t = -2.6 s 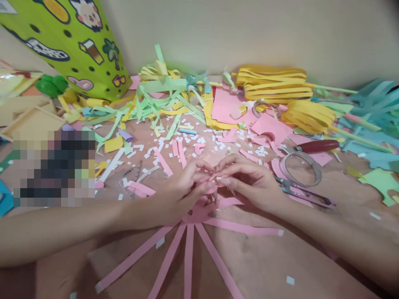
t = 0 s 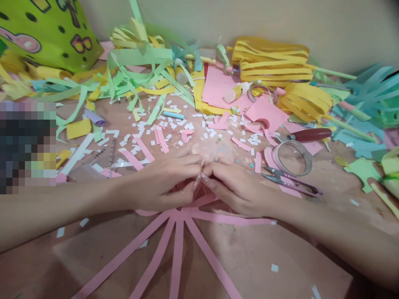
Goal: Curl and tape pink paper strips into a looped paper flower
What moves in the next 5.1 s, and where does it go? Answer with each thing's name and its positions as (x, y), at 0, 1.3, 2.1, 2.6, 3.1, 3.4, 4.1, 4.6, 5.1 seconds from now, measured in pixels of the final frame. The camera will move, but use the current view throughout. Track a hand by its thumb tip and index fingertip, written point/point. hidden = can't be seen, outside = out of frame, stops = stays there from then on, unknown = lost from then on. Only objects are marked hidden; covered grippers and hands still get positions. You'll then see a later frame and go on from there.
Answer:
pink paper strip flower: (181, 212) (181, 208) (181, 207) (199, 214) (187, 221) (186, 217) (195, 204) stops
left hand: (194, 180)/(191, 191) (201, 172)/(191, 188) (186, 160)/(177, 156) (237, 212)/(199, 198) (251, 190)/(218, 183) (231, 177)/(212, 187) (217, 180)/(200, 187) (213, 182)/(207, 190) (211, 178)/(197, 193)
right hand: (204, 179)/(206, 189) (202, 178)/(198, 184) (221, 140)/(215, 145) (223, 134)/(219, 138) (227, 130)/(223, 134) (226, 129)/(223, 132) (227, 134)/(218, 136) (217, 145)/(198, 146) (216, 151)/(199, 145)

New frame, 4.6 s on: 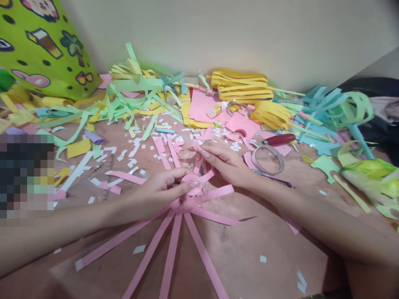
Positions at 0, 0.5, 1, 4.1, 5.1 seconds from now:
left hand: (201, 183)/(198, 193) (199, 181)/(189, 197) (199, 176)/(189, 196) unknown
right hand: (202, 152)/(187, 155) (201, 157)/(187, 153) (202, 169)/(194, 162) (202, 173)/(191, 161) (198, 177)/(189, 162)

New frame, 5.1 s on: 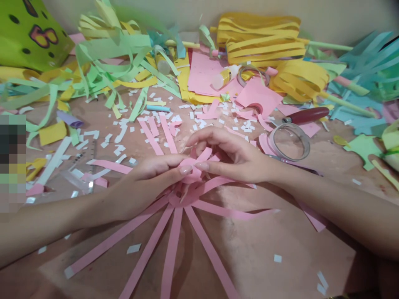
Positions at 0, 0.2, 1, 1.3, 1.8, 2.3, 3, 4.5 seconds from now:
left hand: (193, 165)/(194, 182) (192, 165)/(198, 182) (197, 176)/(176, 193) (187, 152)/(180, 176) (168, 123)/(148, 116) (183, 122)/(176, 128) (193, 151)/(190, 147) (188, 166)/(182, 168)
right hand: (199, 168)/(187, 149) (200, 168)/(186, 148) (211, 136)/(202, 130) (209, 146)/(189, 140) (205, 135)/(199, 151) (204, 134)/(196, 132) (200, 152)/(203, 164) (195, 166)/(205, 173)

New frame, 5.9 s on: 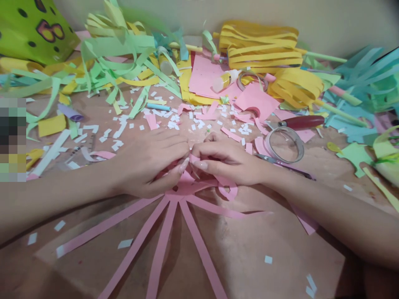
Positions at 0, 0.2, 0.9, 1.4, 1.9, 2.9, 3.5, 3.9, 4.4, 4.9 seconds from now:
left hand: (183, 163)/(178, 171) (186, 169)/(178, 174) (185, 166)/(177, 175) (183, 167)/(178, 177) (183, 169)/(176, 178) (184, 168)/(179, 179) (184, 157)/(180, 172) (176, 140)/(159, 152) (186, 146)/(186, 158) (179, 143)/(182, 150)
right hand: (192, 168)/(202, 176) (192, 163)/(201, 176) (193, 164)/(204, 174) (193, 166)/(205, 176) (193, 165)/(201, 177) (193, 164)/(206, 175) (193, 158)/(198, 176) (200, 149)/(205, 170) (197, 149)/(195, 166) (197, 150)/(190, 166)

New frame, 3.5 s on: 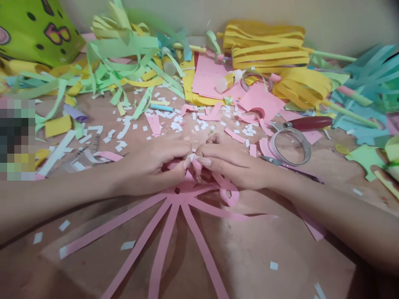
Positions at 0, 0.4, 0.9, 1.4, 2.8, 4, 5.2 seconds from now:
pink paper strip flower: (178, 192) (177, 191) (179, 191) (178, 190) (206, 194) (196, 197) (186, 209)
left hand: (187, 158)/(183, 173) (179, 141)/(162, 153) (189, 148)/(189, 159) (183, 144)/(185, 152) (230, 194)/(201, 200) (208, 220)/(198, 217) (191, 298)/(235, 266)
right hand: (197, 159)/(201, 177) (204, 150)/(208, 172) (200, 151)/(198, 167) (201, 152)/(193, 167) (201, 132)/(200, 145) (206, 126)/(202, 137) (192, 153)/(189, 155)

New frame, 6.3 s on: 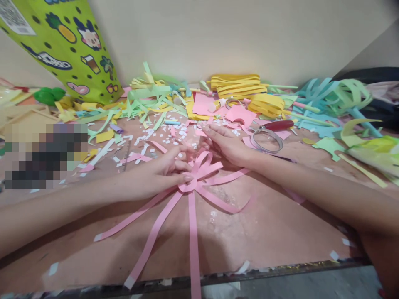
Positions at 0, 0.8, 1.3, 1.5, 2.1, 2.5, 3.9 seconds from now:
left hand: (198, 177)/(199, 156) (191, 166)/(187, 165) (184, 146)/(178, 153) (193, 156)/(183, 164) (193, 168)/(189, 174) (191, 168)/(189, 174) (190, 163)/(179, 175)
right hand: (200, 126)/(205, 138) (198, 129)/(207, 141) (200, 126)/(210, 141) (201, 124)/(205, 140) (192, 158)/(196, 163) (193, 160)/(197, 166) (192, 163)/(198, 168)

